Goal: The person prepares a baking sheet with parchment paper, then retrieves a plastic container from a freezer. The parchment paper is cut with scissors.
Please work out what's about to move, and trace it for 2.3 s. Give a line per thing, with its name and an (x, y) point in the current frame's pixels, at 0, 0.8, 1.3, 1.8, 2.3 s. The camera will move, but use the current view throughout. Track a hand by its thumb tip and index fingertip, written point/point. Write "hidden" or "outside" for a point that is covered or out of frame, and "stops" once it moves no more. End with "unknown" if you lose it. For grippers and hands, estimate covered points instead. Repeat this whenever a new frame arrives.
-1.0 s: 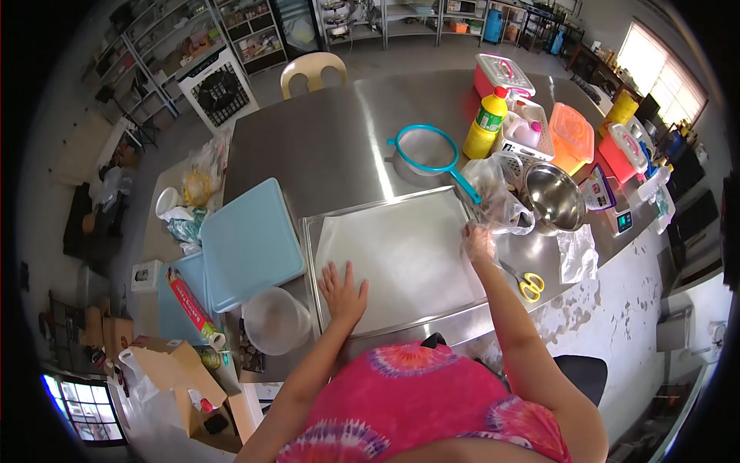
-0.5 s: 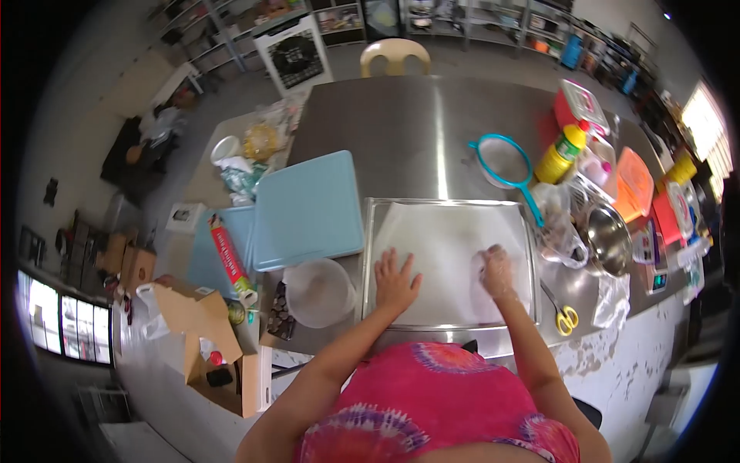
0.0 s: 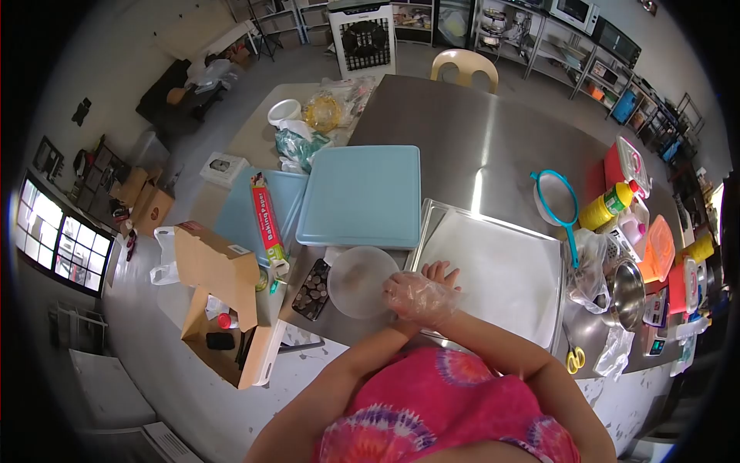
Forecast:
round translucent plastic container: (363, 282) (468, 282) (465, 286) stops
left hand: (459, 289)/(456, 270) (441, 298)/(423, 256) (469, 323)/(440, 264) (463, 319)/(444, 266) (459, 323)/(448, 270)
right hand: (402, 307)/(394, 295) (496, 301)/(499, 293) (471, 318)/(472, 311) (478, 318)/(478, 309) (491, 307)/(492, 305)

